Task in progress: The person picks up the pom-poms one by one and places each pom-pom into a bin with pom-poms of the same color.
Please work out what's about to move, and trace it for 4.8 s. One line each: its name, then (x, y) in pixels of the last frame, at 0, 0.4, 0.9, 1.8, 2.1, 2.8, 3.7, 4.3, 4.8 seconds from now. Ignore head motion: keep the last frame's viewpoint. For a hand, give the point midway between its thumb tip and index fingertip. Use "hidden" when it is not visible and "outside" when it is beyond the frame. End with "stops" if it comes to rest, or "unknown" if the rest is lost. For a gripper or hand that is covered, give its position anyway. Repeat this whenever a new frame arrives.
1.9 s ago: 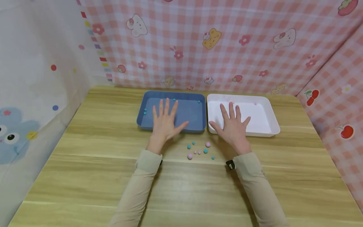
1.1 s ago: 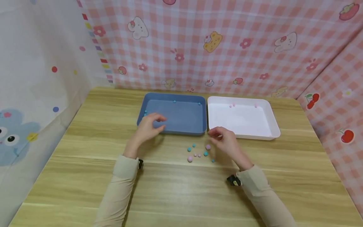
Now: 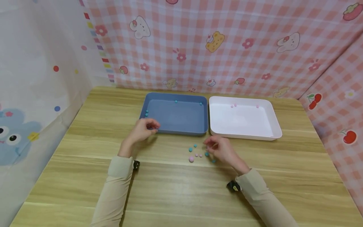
large teal pom-pom: (207, 154) (207, 154) (207, 154) (202, 135) (197, 128) (187, 114) (178, 108) (160, 125) (160, 125)
right hand: (204, 146) (203, 152) (204, 153) (200, 134) (195, 127) (186, 114) (179, 108) (178, 109) (187, 112)

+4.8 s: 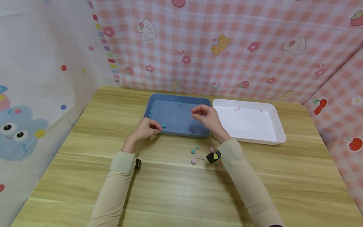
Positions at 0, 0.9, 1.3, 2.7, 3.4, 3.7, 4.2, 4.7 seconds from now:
right hand: (191, 113) (210, 137) (213, 153) (213, 159) (208, 138) (202, 131) (195, 120) (190, 113)

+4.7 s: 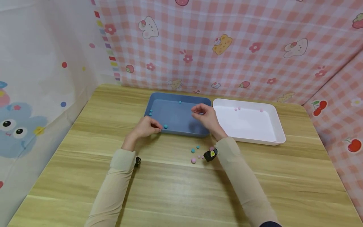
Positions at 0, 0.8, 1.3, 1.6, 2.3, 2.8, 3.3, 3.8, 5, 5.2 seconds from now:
medium teal pom-pom: (193, 151) (193, 151) (193, 151) (193, 151) (193, 151) (193, 151) (193, 151) hidden (193, 141) (195, 133)
right hand: (191, 112) (187, 107) (186, 106) (187, 107) (190, 123) (190, 137) (189, 146) (190, 149) (191, 139) (192, 131)

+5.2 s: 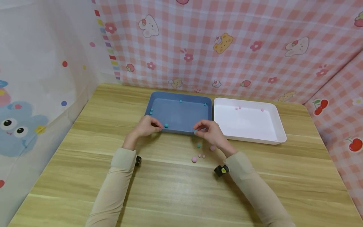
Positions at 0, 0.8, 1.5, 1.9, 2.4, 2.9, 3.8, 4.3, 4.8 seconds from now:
medium teal pom-pom: (196, 132) (194, 115) (192, 109) (199, 131) stops
right hand: (193, 130) (192, 114) (190, 108) (191, 107) (193, 113) (194, 124) (195, 142) (195, 145) (195, 146)

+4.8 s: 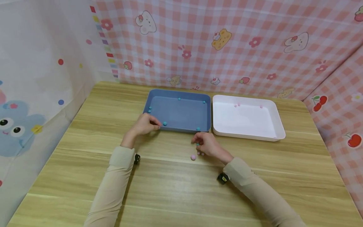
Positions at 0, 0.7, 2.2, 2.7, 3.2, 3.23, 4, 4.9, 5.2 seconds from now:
small teal pom-pom: (197, 144) (196, 144) hidden hidden (163, 97) stops
left hand: (161, 126) (160, 126) (160, 126) (160, 126) (160, 126) (160, 126) (161, 126) (178, 125) (187, 133)
right hand: (193, 144) (194, 143) (190, 108) (188, 102) (187, 100) (188, 100) (210, 108) (241, 123) (246, 126)

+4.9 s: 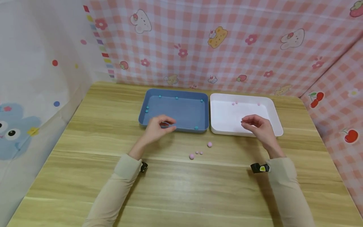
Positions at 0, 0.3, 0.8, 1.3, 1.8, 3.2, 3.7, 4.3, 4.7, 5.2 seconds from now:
left hand: (175, 125) (185, 132) (198, 147) (196, 152) (192, 152) (223, 119) (231, 110) (232, 107) (228, 108) (224, 116)
right hand: (239, 122) (244, 124) (247, 128) (248, 129) stops

